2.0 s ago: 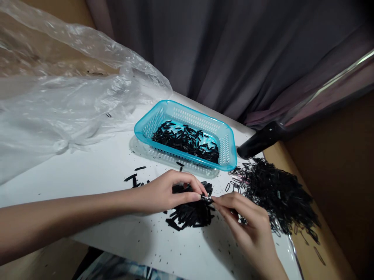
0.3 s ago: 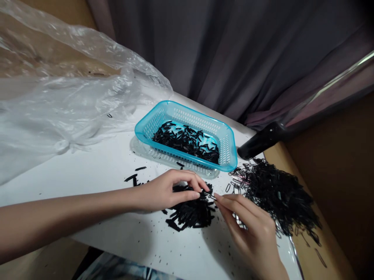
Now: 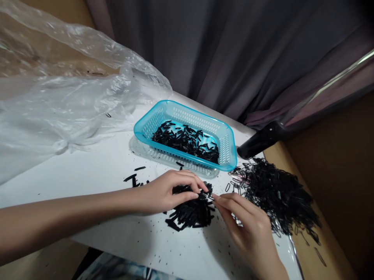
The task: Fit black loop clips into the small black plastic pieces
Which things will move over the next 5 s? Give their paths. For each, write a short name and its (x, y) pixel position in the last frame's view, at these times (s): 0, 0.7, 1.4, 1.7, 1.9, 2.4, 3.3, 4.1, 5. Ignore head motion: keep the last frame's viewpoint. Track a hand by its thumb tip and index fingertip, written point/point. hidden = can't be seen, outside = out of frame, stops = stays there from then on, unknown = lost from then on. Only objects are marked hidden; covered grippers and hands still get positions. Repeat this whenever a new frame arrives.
black-handled metal tweezers: (224, 205) (223, 206) (224, 216) (225, 205) (228, 204) (227, 199) (225, 196) stops
small black plastic piece: hidden hidden hidden hidden hidden (179, 173) (192, 175) (192, 176) (195, 176)
left hand: (199, 195)/(198, 202) (196, 195)/(199, 203) (197, 192)/(197, 198) (200, 192)/(196, 199) (199, 190)/(196, 196) (186, 176)/(183, 179) (182, 177)/(188, 180) (186, 174)/(188, 177) (191, 174)/(192, 177)
right hand: (220, 205)/(210, 203) (219, 206)/(209, 202) (213, 217)/(206, 217) (221, 206)/(212, 200) (222, 204)/(215, 199) (219, 194)/(214, 192) (216, 190)/(210, 188) (215, 191)/(210, 189) (215, 191)/(210, 185)

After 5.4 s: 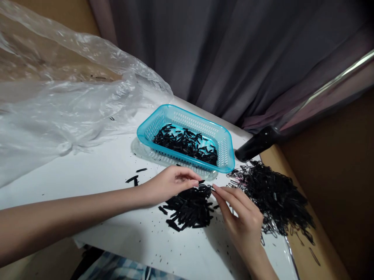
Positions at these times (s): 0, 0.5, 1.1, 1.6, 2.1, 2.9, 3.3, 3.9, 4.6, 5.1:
black-handled metal tweezers: (224, 198) (223, 198) (224, 199) (223, 204) (222, 207) (222, 205) (221, 205) (221, 204) (220, 207) (215, 218)
small black plastic piece: (201, 182) (200, 187) (203, 186) (203, 188) (202, 193) (202, 191) (202, 190) (202, 191) (202, 196) (202, 200)
left hand: (200, 183)/(202, 183) (201, 187)/(190, 191) (206, 184)/(195, 189) (206, 185)/(196, 191) (207, 191)/(196, 195) (207, 187)/(193, 193) (206, 188)/(193, 193) (204, 190)/(193, 193) (207, 193)/(193, 199) (204, 196)/(193, 202)
right hand: (219, 197)/(212, 187) (220, 198)/(214, 188) (222, 199)/(216, 192) (219, 202)/(212, 194) (218, 209)/(208, 205) (220, 206)/(210, 196) (220, 207)/(209, 198) (217, 205)/(209, 196) (217, 212)/(208, 202) (215, 223)/(199, 215)

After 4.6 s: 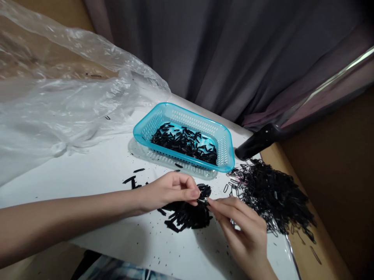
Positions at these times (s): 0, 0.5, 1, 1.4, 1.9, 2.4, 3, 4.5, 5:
black-handled metal tweezers: (219, 208) (214, 220) (218, 207) (217, 206) (218, 205) (230, 203) (219, 206) (226, 204) (230, 203)
small black plastic piece: (201, 197) (201, 201) (200, 195) (199, 193) (200, 193) (201, 204) (200, 197) (201, 206) (201, 196)
right hand: (217, 213)/(207, 203) (214, 224)/(197, 217) (219, 208)/(208, 201) (218, 207)/(208, 199) (217, 208)/(206, 200) (225, 205)/(216, 198) (222, 211)/(211, 203) (222, 203)/(211, 195) (222, 202)/(218, 193)

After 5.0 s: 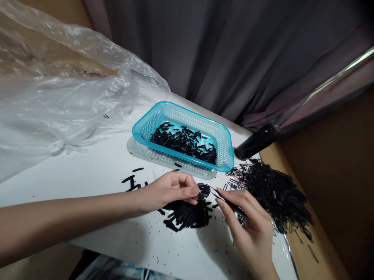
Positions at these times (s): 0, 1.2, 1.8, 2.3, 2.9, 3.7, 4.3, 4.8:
black-handled metal tweezers: (229, 203) (225, 203) (220, 204) (220, 204) (218, 207) (222, 208) (223, 207) (222, 212)
left hand: (202, 190)/(190, 197) (199, 194)/(191, 200) (197, 191)/(190, 199) (197, 194)/(190, 201) (198, 196)/(192, 204) (198, 196)/(191, 203) (197, 197)/(194, 204) (199, 199)/(189, 203)
right hand: (222, 201)/(217, 193) (227, 208)/(217, 196) (220, 206)/(211, 197) (221, 209)/(208, 197) (220, 213)/(207, 202) (220, 209)/(211, 201) (221, 209)/(213, 201) (220, 213)/(209, 209)

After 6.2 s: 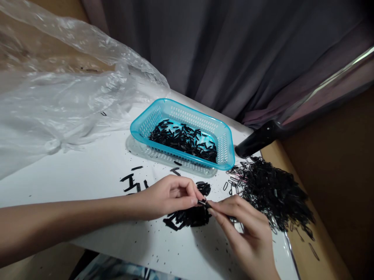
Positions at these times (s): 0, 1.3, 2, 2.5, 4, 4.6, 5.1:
black-handled metal tweezers: (222, 212) (228, 197) (222, 195) (219, 195) (228, 202) (227, 205) (223, 203)
small black plastic piece: (200, 201) (181, 166) hidden hidden hidden hidden hidden
small black plastic piece: hidden hidden hidden (186, 181) (187, 181) (201, 187) (200, 189)
left hand: (200, 200)/(189, 204) (181, 169)/(177, 174) (188, 183)/(184, 187) (190, 183)/(189, 186) (193, 176)/(179, 187) (199, 190)/(207, 197) (197, 192)/(205, 196)
right hand: (217, 210)/(209, 207) (219, 195)/(215, 190) (215, 189)/(209, 189) (212, 190)/(207, 187) (217, 199)/(210, 190) (220, 203)/(213, 192) (218, 203)/(210, 194)

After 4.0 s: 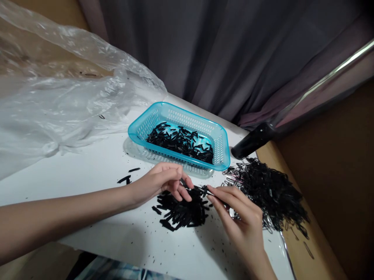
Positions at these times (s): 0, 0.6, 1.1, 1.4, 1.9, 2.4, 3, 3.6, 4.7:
black-handled metal tweezers: (222, 201) (221, 203) (218, 202) (215, 203) (227, 203) (221, 202) (221, 204) (222, 206) (220, 198)
small black plastic piece: (183, 181) (196, 187) (196, 189) (197, 193) (196, 188) (197, 191) (197, 194) (198, 197) (191, 170)
left hand: (189, 176)/(175, 187) (195, 190)/(202, 196) (193, 192)/(201, 196) (191, 195)/(200, 200) (193, 190)/(202, 196) (193, 193)/(205, 197) (191, 196)/(203, 200) (194, 196)/(204, 203) (189, 175)/(183, 184)
right hand: (212, 198)/(205, 189) (215, 203)/(208, 191) (213, 202)/(206, 194) (215, 205)/(204, 200) (222, 204)/(215, 197) (218, 203)/(208, 194) (215, 203)/(205, 199) (213, 205)/(206, 203) (211, 194)/(208, 192)

